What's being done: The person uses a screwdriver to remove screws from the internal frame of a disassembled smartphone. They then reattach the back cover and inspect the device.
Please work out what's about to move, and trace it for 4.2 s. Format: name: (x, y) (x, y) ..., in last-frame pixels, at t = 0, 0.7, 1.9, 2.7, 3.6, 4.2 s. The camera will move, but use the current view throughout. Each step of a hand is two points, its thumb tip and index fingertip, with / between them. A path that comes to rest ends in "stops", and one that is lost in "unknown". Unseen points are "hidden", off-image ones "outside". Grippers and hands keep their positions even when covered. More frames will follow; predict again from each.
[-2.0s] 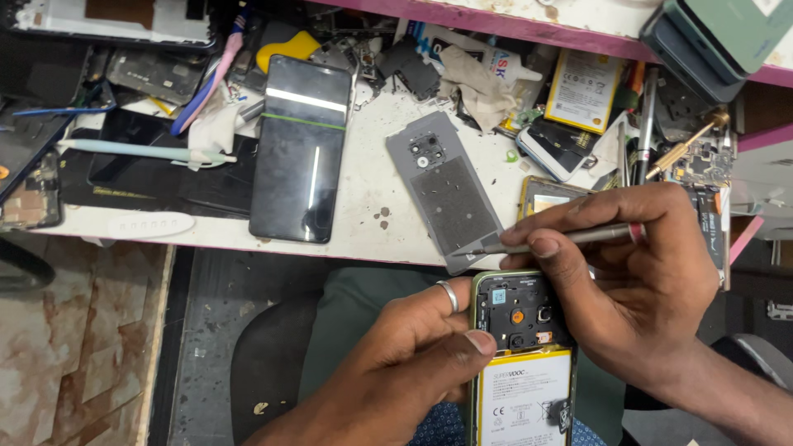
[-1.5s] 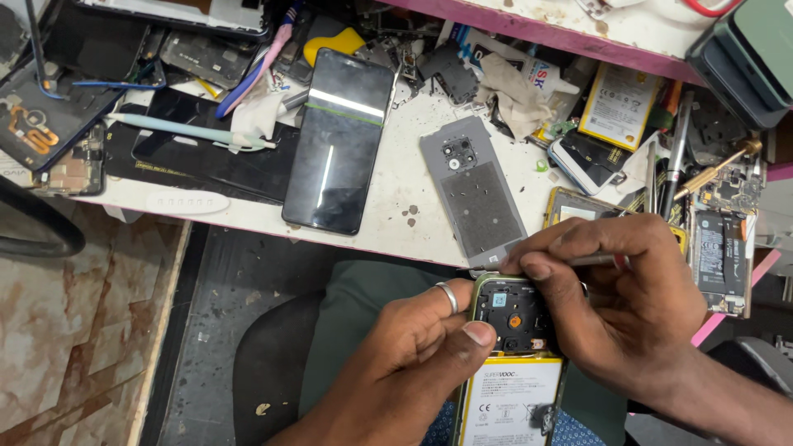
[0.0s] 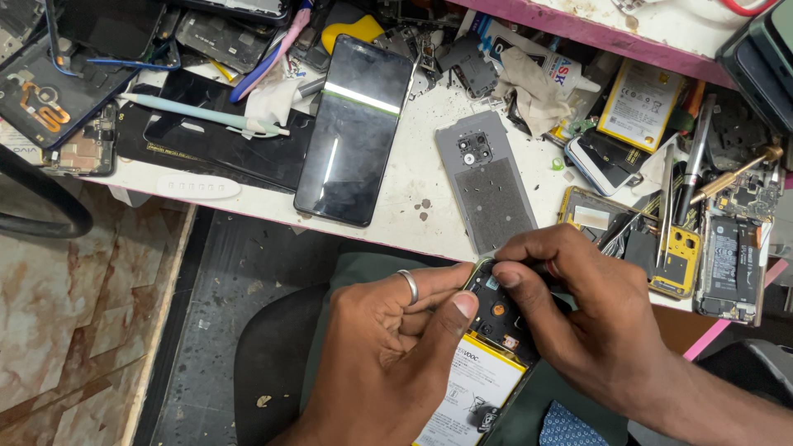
opened smartphone with yellow-edged battery: (478, 372) (493, 371) (474, 354) (474, 336) stops
silver precision screwdriver with red cap: hidden hidden (571, 168) (606, 198) (586, 210) (584, 212)
left hand: (470, 302)/(472, 276) (484, 328)/(489, 284) (463, 294)/(467, 286) (432, 254)/(436, 256) (435, 258)/(436, 258) (429, 261)/(433, 262)
right hand: (504, 274)/(513, 258) (505, 270)/(512, 253) (578, 151)/(581, 147) (625, 178)/(620, 163) (607, 198)/(602, 179) (605, 197)/(600, 178)

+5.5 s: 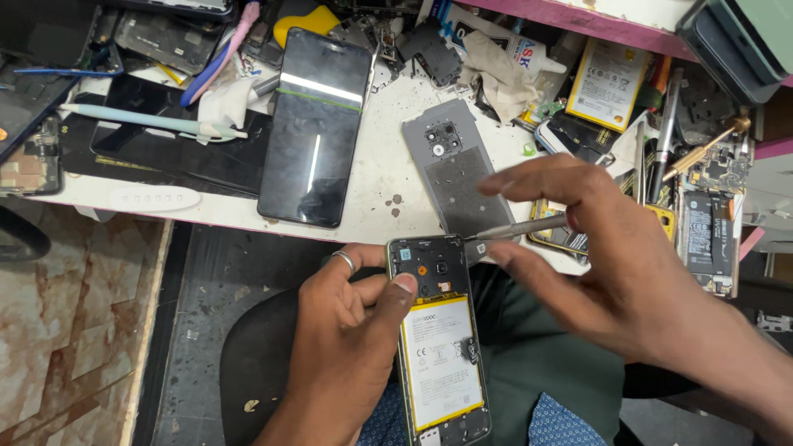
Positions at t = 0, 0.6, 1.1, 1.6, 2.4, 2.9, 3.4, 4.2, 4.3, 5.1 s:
opened smartphone with yellow-edged battery: (439, 346) (445, 354) (438, 349) (424, 323) (417, 323) (418, 309) (425, 311) (425, 314) (426, 314) (428, 320)
silver precision screwdriver with red cap: (523, 228) (542, 231) (546, 223) (553, 210) (529, 207) (546, 206) (539, 211) (536, 211) (537, 211) (539, 233)
left hand: (414, 280)/(417, 267) (420, 286)/(421, 263) (420, 284)/(423, 263) (408, 257)/(409, 247) (399, 256)/(403, 247) (397, 249)/(395, 236) (403, 253)/(402, 237) (403, 257)/(404, 238) (405, 255)/(407, 243) (401, 253)/(398, 239)
right hand: (510, 254)/(533, 198) (503, 262)/(528, 213) (519, 268)/(541, 213) (519, 225)/(552, 196) (505, 222)/(530, 187) (536, 203)/(554, 170) (524, 209)/(541, 177) (522, 207)/(541, 172) (522, 206)/(541, 170) (506, 247)/(548, 209)

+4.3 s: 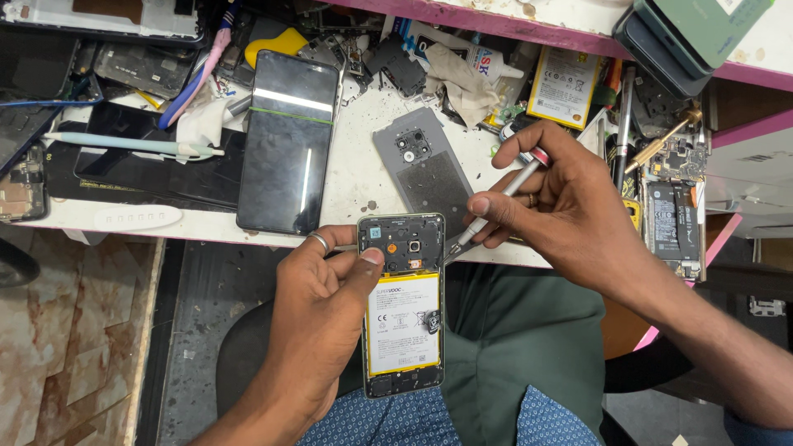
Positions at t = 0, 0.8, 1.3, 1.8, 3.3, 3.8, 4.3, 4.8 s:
silver precision screwdriver with red cap: (498, 204) (498, 223) (482, 238) (499, 231) (495, 167) (495, 160) (499, 172) (490, 182)
left hand: (380, 252)/(382, 242) (376, 251)/(374, 239) (371, 254)/(365, 238) (377, 256)/(374, 242) (370, 254)/(371, 242) (371, 254)/(368, 238) (365, 245)/(360, 236) (365, 242)/(362, 235)
right hand: (484, 201)/(500, 167) (470, 238)/(503, 201) (469, 277)/(478, 230) (458, 262)/(483, 218) (491, 176)/(507, 166) (496, 161)/(511, 152) (516, 150)/(518, 149) (503, 163)/(504, 163)

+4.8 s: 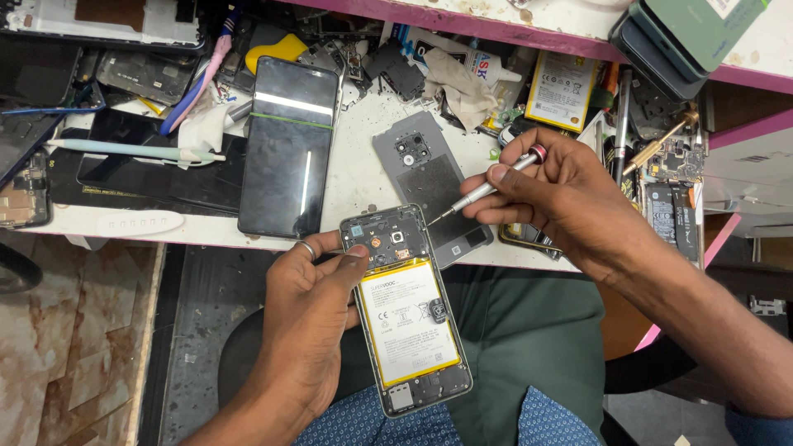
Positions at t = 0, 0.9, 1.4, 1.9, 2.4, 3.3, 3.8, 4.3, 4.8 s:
opened smartphone with yellow-edged battery: (406, 310) (406, 311) (405, 320) (409, 327) (415, 334) stops
silver precision screwdriver with red cap: (487, 187) (487, 189) (482, 223) (480, 215) (492, 225) (488, 183) (485, 185) stops
left hand: (365, 247)/(362, 240) (365, 247)/(361, 242) (370, 258)/(367, 244) (376, 262)/(374, 243) (384, 263)/(381, 250) (379, 260)/(377, 250) (384, 261)/(386, 257) (388, 260)/(389, 256) (383, 269)/(385, 256)
right hand: (499, 168)/(500, 168) (495, 173)/(498, 168) (465, 232)/(490, 204) (471, 241)/(478, 197) (465, 247)/(485, 216) (482, 193)/(494, 179) (479, 194)/(490, 181) (476, 195)/(486, 180) (486, 187)/(494, 172)

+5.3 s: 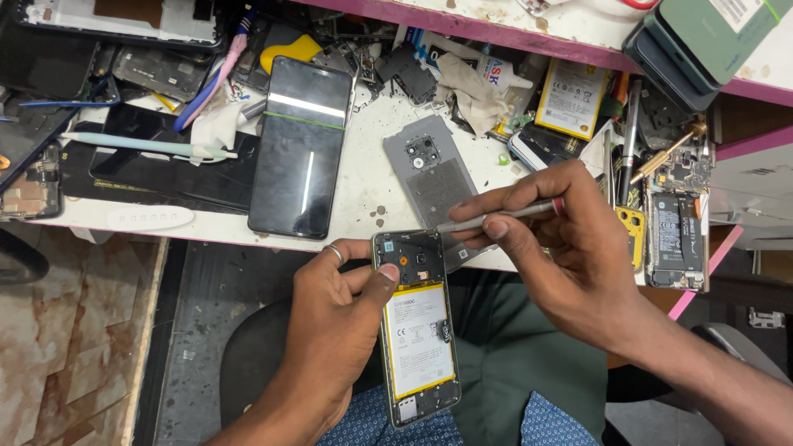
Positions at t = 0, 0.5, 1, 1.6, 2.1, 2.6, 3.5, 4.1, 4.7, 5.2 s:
opened smartphone with yellow-edged battery: (416, 327) (419, 332) (418, 332) (419, 333) (417, 332) (416, 333) (417, 332) (426, 351) (438, 362) (445, 373)
silver precision screwdriver with red cap: (493, 218) (487, 225) (483, 227) (483, 228) (482, 234) (480, 235) (481, 234) (484, 243) (502, 236) (519, 231)
left hand: (394, 267)/(397, 258) (403, 275)/(405, 258) (405, 274)/(406, 257) (402, 275)/(403, 259) (402, 275)/(402, 261) (403, 276)/(402, 258) (406, 277)/(408, 266) (412, 287)/(415, 276) (425, 297)/(424, 273) (441, 309)/(440, 288)
right hand: (499, 219)/(513, 201) (491, 228)/(501, 208) (489, 233)/(496, 210) (485, 234)/(496, 213) (483, 241)/(499, 218) (480, 241)/(497, 216) (482, 241)/(496, 212) (463, 262)/(475, 214) (477, 258)/(478, 199) (475, 242)/(518, 202)

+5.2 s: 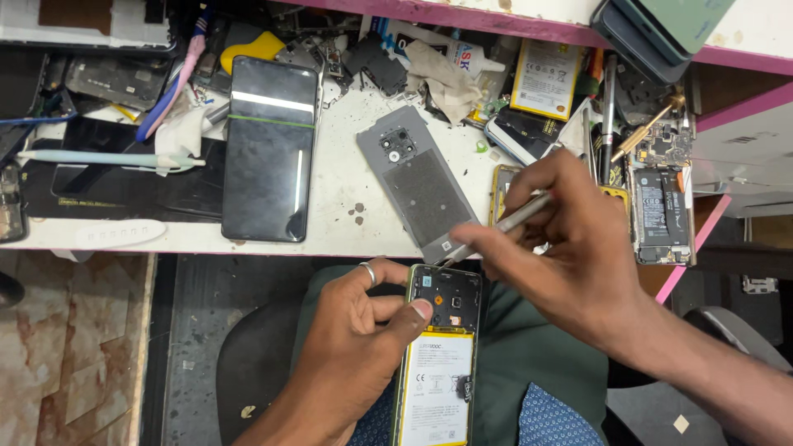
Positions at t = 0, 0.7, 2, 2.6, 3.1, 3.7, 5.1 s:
opened smartphone with yellow-edged battery: (440, 372) (438, 366) (436, 362) (427, 361) (425, 354) (419, 310) (417, 310)
silver precision screwdriver with red cap: (508, 223) (487, 237) (488, 255) (467, 216) (472, 200) (487, 211) (483, 215)
left hand: (433, 307)/(432, 284) (427, 296)/(429, 282) (419, 294)/(421, 274) (415, 281)/(408, 273) (408, 284)/(411, 276) (387, 252)/(396, 241) (389, 255)/(394, 240)
right hand: (464, 236)/(506, 193) (464, 266)/(503, 218) (466, 276)/(487, 248) (467, 224)/(479, 210) (479, 204)/(494, 192) (497, 195)/(504, 184) (491, 199)/(494, 188)

